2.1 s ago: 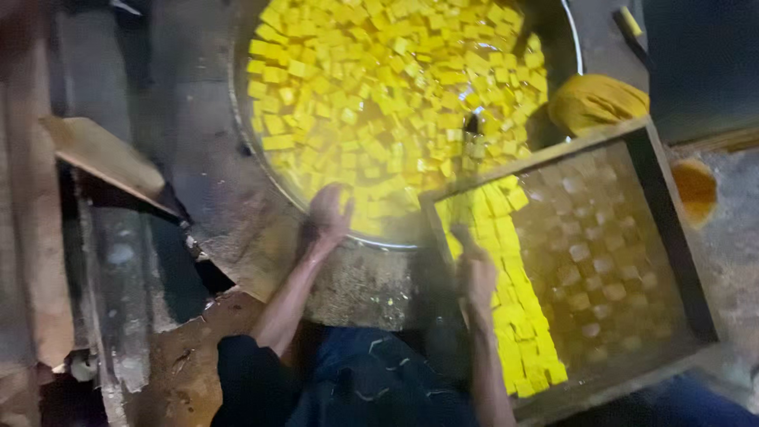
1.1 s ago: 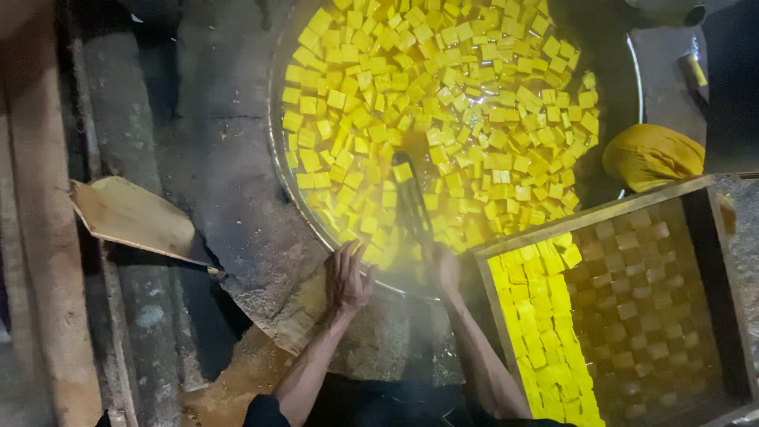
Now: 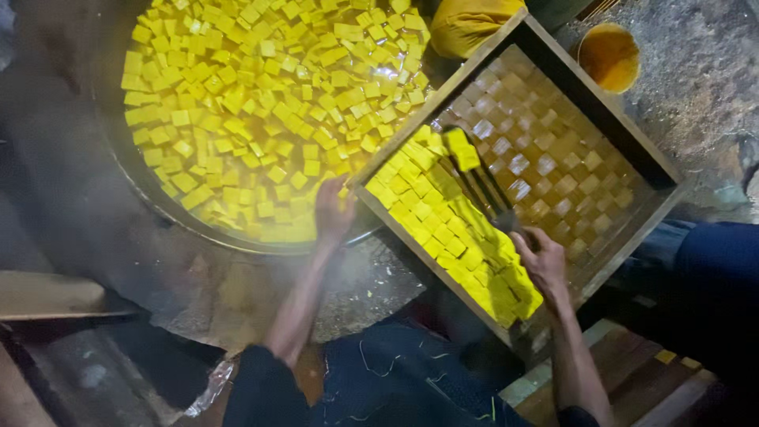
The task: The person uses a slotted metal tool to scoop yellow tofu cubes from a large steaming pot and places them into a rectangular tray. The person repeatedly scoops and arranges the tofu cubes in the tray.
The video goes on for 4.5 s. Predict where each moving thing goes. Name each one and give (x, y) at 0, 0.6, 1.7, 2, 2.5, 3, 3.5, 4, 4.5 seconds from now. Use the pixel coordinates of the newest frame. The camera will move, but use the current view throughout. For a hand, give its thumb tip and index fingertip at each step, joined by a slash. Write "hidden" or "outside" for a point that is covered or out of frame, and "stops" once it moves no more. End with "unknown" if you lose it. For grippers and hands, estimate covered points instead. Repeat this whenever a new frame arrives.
slotted metal spatula: (484, 190) (488, 179) (483, 153) (331, 199) (315, 162) (325, 169) (312, 148) (385, 157) (544, 240)
scoop of yellow tofu cubes: (461, 149) (450, 160) (464, 158) stops
scoop of yellow tofu cubes: hidden hidden hidden hidden hidden (315, 140) (302, 120) (364, 121) (501, 203)
left hand: (351, 191)/(345, 179) (439, 131)/(442, 120) (275, 217)/(271, 215) (283, 239)/(282, 239) (293, 232)/(283, 231) (289, 231)/(289, 231) (287, 230)/(287, 229) (290, 231)/(288, 231) (449, 190)/(446, 185)
right hand: (514, 238)/(519, 233) (514, 229)/(521, 217) (490, 219)/(495, 211) (360, 228)/(366, 228) (330, 184)/(339, 182) (342, 194)/(350, 198) (320, 167)/(329, 164) (428, 208)/(428, 202) (568, 280)/(579, 272)

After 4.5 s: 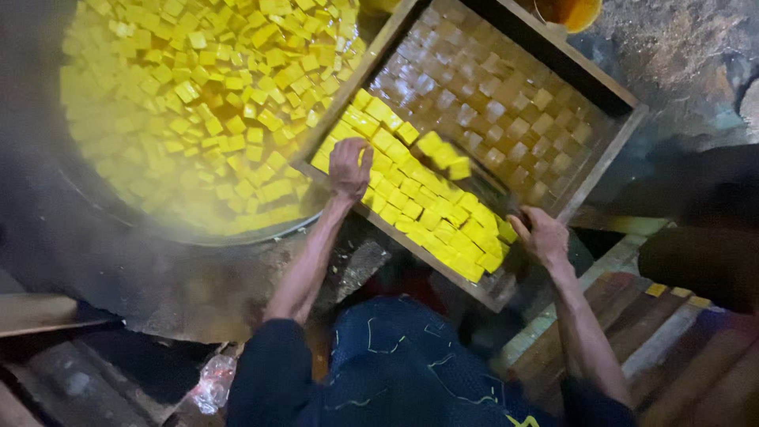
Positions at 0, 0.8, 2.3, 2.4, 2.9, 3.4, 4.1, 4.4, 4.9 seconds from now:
slotted metal spatula: (484, 184) (395, 151) (240, 145) (241, 144) (239, 129) (268, 105) (527, 213) (560, 209) (523, 187)
scoop of yellow tofu cubes: hidden hidden (244, 119) (248, 122) (242, 99) (250, 55) (485, 172) (468, 184) (475, 185)
left hand: (370, 151)/(366, 146) (285, 192)/(273, 179) (243, 224)/(223, 217) (243, 224)/(221, 215) (240, 225)/(221, 217) (235, 221)/(222, 219) (414, 171)/(410, 158) (464, 177)/(464, 162) (393, 195)/(389, 176)
right hand: (512, 219)/(523, 209) (425, 209)/(424, 203) (258, 165)/(265, 165) (264, 169)/(274, 167) (255, 152)/(265, 154) (313, 150)/(315, 149) (564, 252)/(572, 243) (589, 256)/(602, 251) (545, 246)/(550, 235)

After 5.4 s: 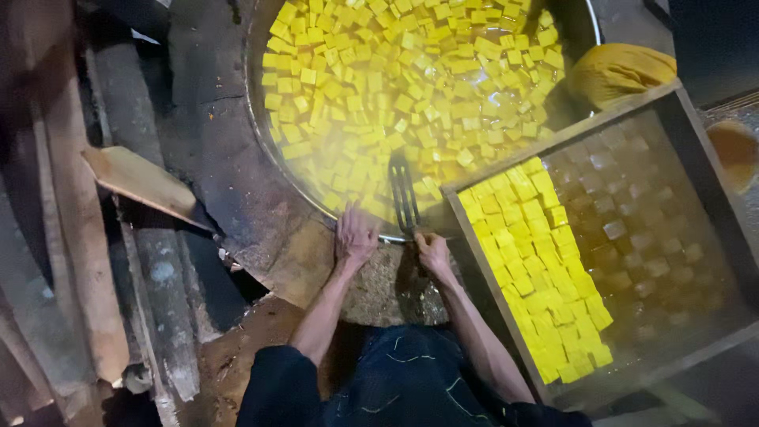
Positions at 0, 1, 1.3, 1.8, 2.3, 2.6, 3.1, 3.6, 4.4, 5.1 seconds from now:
slotted metal spatula: (404, 198) (399, 140) (488, 176) outside (717, 421) (662, 413) (460, 243) (407, 198) (408, 186) (407, 183)
scoop of yellow tofu cubes: hidden (394, 97) (479, 126) (660, 380) (606, 358) (593, 323) (603, 340) stops
left hand: (378, 227)/(364, 212) (372, 223)/(360, 202) (370, 227)/(362, 214) (525, 273)/(527, 261) (608, 359)/(627, 347) (613, 358)/(620, 349) (389, 235)/(378, 219) (379, 229)/(362, 208) stops
right hand: (416, 232)/(420, 238) (404, 179)/(406, 182) (503, 242)/(505, 238) outside outside outside (477, 296)/(476, 293) (408, 214)/(417, 219) (414, 207)/(421, 209) (412, 212)/(421, 211)

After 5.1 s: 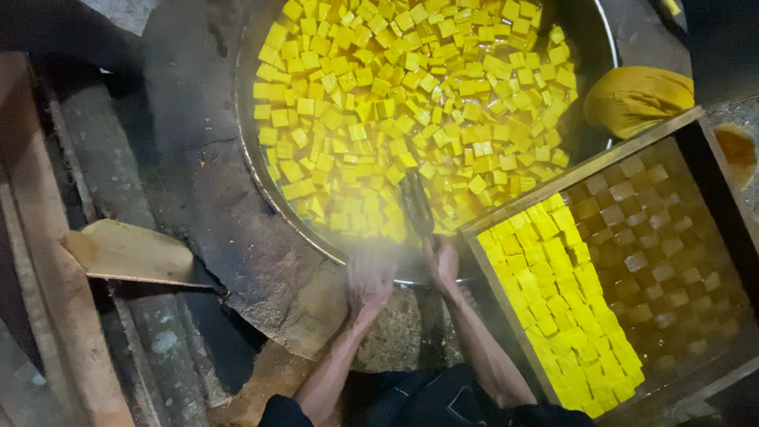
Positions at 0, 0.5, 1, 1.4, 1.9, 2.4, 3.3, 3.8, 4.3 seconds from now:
slotted metal spatula: (417, 208) (415, 183) (413, 159) (506, 193) (626, 267) (651, 285) (648, 318) (659, 299) (592, 228)
scoop of yellow tofu cubes: hidden (404, 143) (410, 130) (516, 170) (631, 231) (619, 241) (573, 217) (595, 207) (595, 207)
left hand: (396, 265)/(377, 244) (395, 262)/(374, 243) (391, 260)/(375, 242) (383, 255)/(374, 240) (475, 248)/(474, 235) (582, 213)/(596, 200) (577, 218)/(587, 213) (566, 261)/(584, 256) (370, 260)/(363, 248)
right hand: (425, 239)/(434, 235) (417, 206)/(424, 207) (419, 198)/(419, 199) (523, 258)/(516, 254) (632, 304)/(642, 297) (662, 340)/(674, 333) (648, 382)/(663, 378) (655, 358)/(670, 354) (593, 300)/(598, 291)

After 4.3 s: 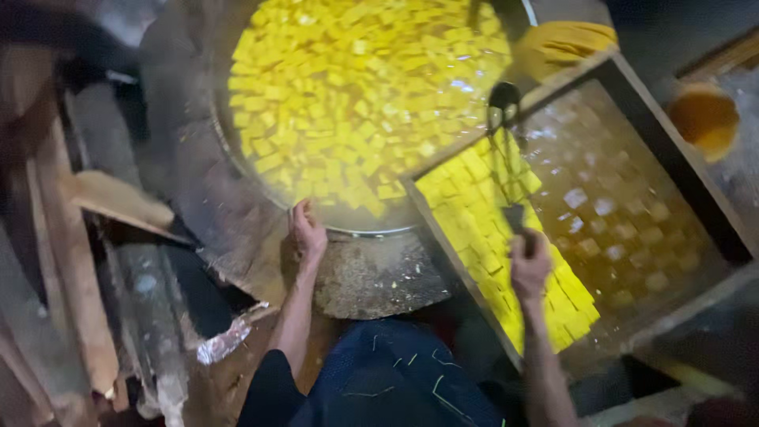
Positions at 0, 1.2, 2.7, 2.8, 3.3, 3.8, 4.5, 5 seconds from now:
slotted metal spatula: (509, 166) (386, 172) (602, 265) (610, 255) (615, 259) (394, 203) (377, 182) (369, 166)
scoop of yellow tofu cubes: hidden (366, 146) (601, 220) (582, 208) (549, 212) (570, 223) stops
left hand: (313, 210)/(308, 200) (330, 223)/(311, 207) (492, 202)/(493, 179) (511, 205)/(513, 182) (544, 199)/(552, 189) (348, 219)/(333, 203) stops
right hand: (515, 235)/(522, 228) (392, 194)/(400, 189) (611, 312)/(622, 313) (606, 308)/(620, 312) (625, 320)/(640, 318) (433, 248)/(435, 250) (398, 209)/(406, 208) (382, 181)/(392, 182)

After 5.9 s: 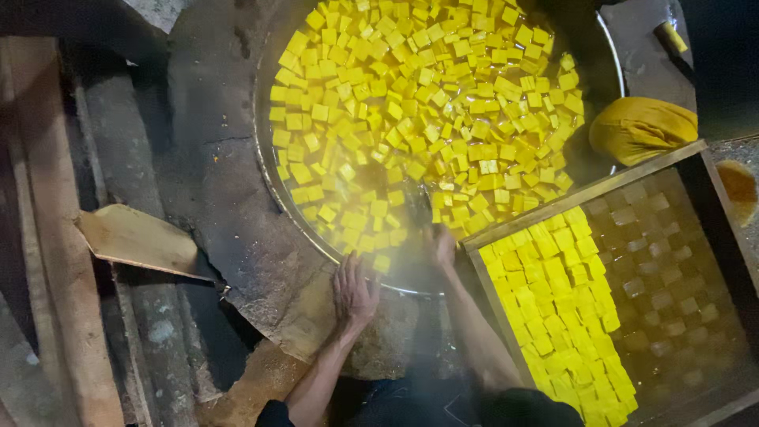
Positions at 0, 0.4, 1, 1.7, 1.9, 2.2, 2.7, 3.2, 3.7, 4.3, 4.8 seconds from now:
slotted metal spatula: (419, 206) (413, 213) (416, 188) (681, 420) (689, 415) (691, 419) outside (681, 424) (637, 340) (410, 248) (410, 242)
scoop of yellow tofu cubes: hidden (408, 173) (417, 140) (673, 359) (642, 354) (633, 354) (596, 330) (607, 352) stops
left hand: (379, 277)/(359, 256) (377, 276)/(359, 255) (372, 272)/(359, 251) (527, 313)/(529, 295) (574, 333)/(583, 317) (603, 340)/(620, 326) (604, 322)/(612, 318) (501, 295)/(509, 284) (360, 297)/(355, 284) (372, 285)/(360, 266) (372, 281)/(361, 263)
right hand: (425, 229)/(433, 228) (425, 245)/(427, 250) (420, 230)/(421, 229) outside outside outside outside outside (633, 414)/(638, 411) (418, 274)/(428, 277) (420, 274)/(427, 277)

